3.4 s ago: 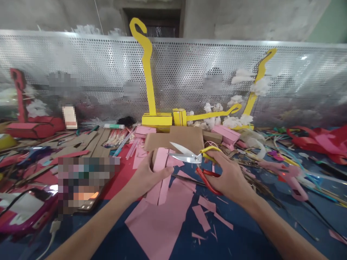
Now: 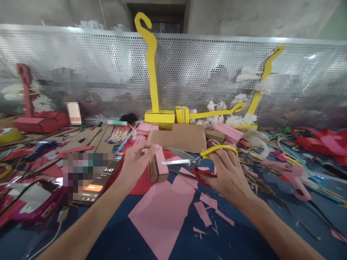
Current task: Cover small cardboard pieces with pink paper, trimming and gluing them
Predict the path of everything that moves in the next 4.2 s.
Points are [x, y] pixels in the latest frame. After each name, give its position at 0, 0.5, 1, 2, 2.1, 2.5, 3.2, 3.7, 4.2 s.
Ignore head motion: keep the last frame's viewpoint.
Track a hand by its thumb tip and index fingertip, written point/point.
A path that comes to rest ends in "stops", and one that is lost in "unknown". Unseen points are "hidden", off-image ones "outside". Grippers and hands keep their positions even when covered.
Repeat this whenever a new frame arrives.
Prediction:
scissors with yellow and red handles: [194, 162] [195, 160] [194, 160] [195, 157] [195, 158] [196, 156] stops
left hand: [160, 148]/[159, 153] [165, 153]/[169, 155] [159, 147]/[164, 153] [159, 146]/[163, 149] [158, 145]/[163, 149] [156, 146]/[158, 149] [155, 145]/[156, 153] [156, 146]/[158, 144] [158, 147]/[157, 146]

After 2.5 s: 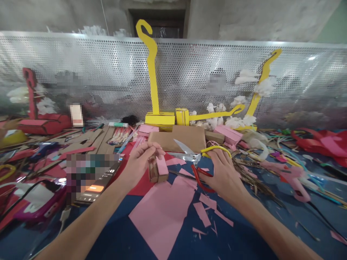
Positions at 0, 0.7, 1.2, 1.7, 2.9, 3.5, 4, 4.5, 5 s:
cardboard block partly covered in pink paper: [158, 169] [158, 169] [158, 169] [158, 169] [158, 169] [158, 169] [160, 165] [168, 168] [171, 170]
left hand: [156, 147]/[158, 150] [155, 146]/[156, 154] [156, 147]/[158, 145] [158, 148]/[157, 147] [160, 152]/[157, 151] [160, 151]/[158, 151] [163, 158]/[159, 147] [167, 170]/[164, 151] [167, 175]/[166, 160]

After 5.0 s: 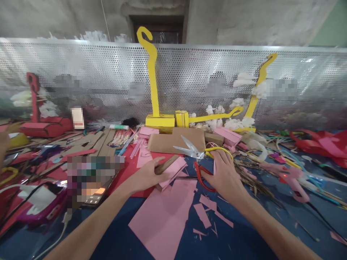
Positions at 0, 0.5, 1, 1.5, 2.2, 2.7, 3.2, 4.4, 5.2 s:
cardboard block partly covered in pink paper: [171, 171] [170, 159] [167, 169] [165, 163] [165, 164] [162, 163] [164, 164] [165, 168] [160, 159]
scissors with yellow and red handles: [198, 155] [207, 150] [200, 156] [195, 167] [192, 169] [193, 168] [193, 169] [199, 160] [194, 165]
left hand: [168, 176]/[166, 161] [163, 156]/[166, 152] [173, 169]/[170, 151] [171, 171]/[170, 150] [170, 172]/[171, 153] [171, 173]/[172, 153] [172, 174]/[172, 153] [169, 169]/[169, 150] [168, 168]/[167, 152]
right hand: [201, 166]/[206, 153] [205, 161]/[212, 148] [200, 166]/[204, 154] [202, 178]/[201, 164] [201, 178]/[198, 167] [198, 176]/[197, 163] [201, 178]/[198, 169] [198, 173]/[201, 159] [200, 175]/[199, 161]

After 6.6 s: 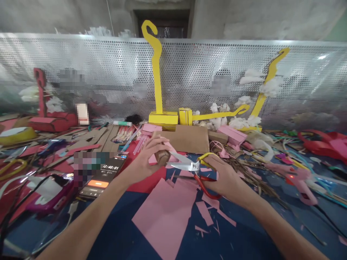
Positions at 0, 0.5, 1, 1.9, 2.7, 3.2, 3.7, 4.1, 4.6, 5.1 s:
cardboard block partly covered in pink paper: [164, 157] [164, 161] [163, 162] [163, 163] [164, 162] [171, 168] [169, 184] stops
scissors with yellow and red handles: [195, 166] [193, 171] [193, 170] [193, 170] [196, 165] [202, 156] [197, 160] [195, 162] [194, 162] [196, 159]
left hand: [165, 161]/[172, 151] [166, 171]/[174, 160] [164, 173]/[174, 160] [165, 173]/[175, 158] [162, 171]/[173, 156] [160, 169]/[174, 158] [176, 160]/[176, 159] [163, 148]/[164, 152] [174, 159]/[175, 162] [162, 150]/[168, 148]
right hand: [201, 175]/[198, 164] [203, 180]/[198, 170] [207, 177]/[205, 177] [203, 179]/[199, 172] [202, 172]/[201, 166] [206, 164]/[209, 152] [202, 167]/[205, 156] [202, 168]/[202, 157] [200, 169]/[201, 158] [202, 168]/[203, 157]

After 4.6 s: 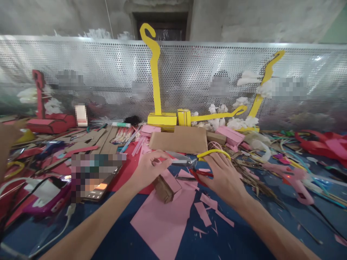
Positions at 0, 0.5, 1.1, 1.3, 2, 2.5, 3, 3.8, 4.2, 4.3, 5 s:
cardboard block partly covered in pink paper: [166, 185] [166, 185] [166, 185] [166, 185] [167, 189] [171, 168] [168, 161] [182, 176] [186, 176] stops
scissors with yellow and red handles: [192, 163] [194, 160] [191, 165] [192, 164] [202, 153] [196, 161] [208, 151] [202, 183] stops
left hand: [172, 160]/[173, 163] [161, 152]/[167, 149] [174, 164]/[174, 166] [169, 158]/[167, 163] [163, 207]/[177, 175] [175, 189]/[174, 160] [173, 175]/[167, 146] [178, 186]/[188, 161] [177, 185]/[190, 161] [177, 184]/[187, 160] [178, 187]/[189, 162]
right hand: [198, 170]/[200, 158] [201, 169]/[201, 158] [196, 172]/[198, 161] [199, 170]/[200, 159] [204, 164]/[208, 154] [202, 170]/[201, 163] [206, 161]/[208, 154] [196, 171]/[194, 169] [200, 165]/[201, 174] [204, 163]/[204, 173] [200, 168]/[203, 179]

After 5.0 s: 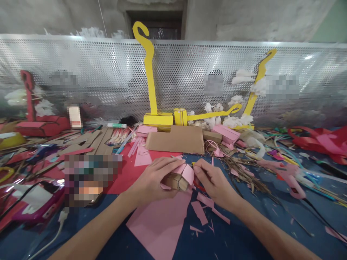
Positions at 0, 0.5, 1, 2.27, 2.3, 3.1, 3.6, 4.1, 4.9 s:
cardboard block partly covered in pink paper: [180, 178] [170, 164] [163, 157] [154, 158] [154, 158] [145, 153] stops
scissors with yellow and red handles: [197, 182] [197, 182] [189, 166] [192, 165] [192, 165] [192, 159] stops
large pink paper sheet: [159, 220] [159, 220] [159, 220] [159, 220] [159, 220] [159, 220] [159, 220] [159, 222] [163, 243]
left hand: [174, 187]/[184, 162] [174, 177]/[172, 150] [168, 164]/[163, 146] [151, 143]/[163, 147] [150, 143]/[163, 147] [143, 140]/[152, 142] stops
right hand: [195, 167]/[199, 178] [205, 155]/[207, 151] [191, 172]/[188, 159] [203, 175]/[200, 174] [204, 175]/[200, 173] [195, 172]/[192, 170] [184, 185]/[173, 178] [168, 192]/[168, 192] [165, 194]/[165, 188]

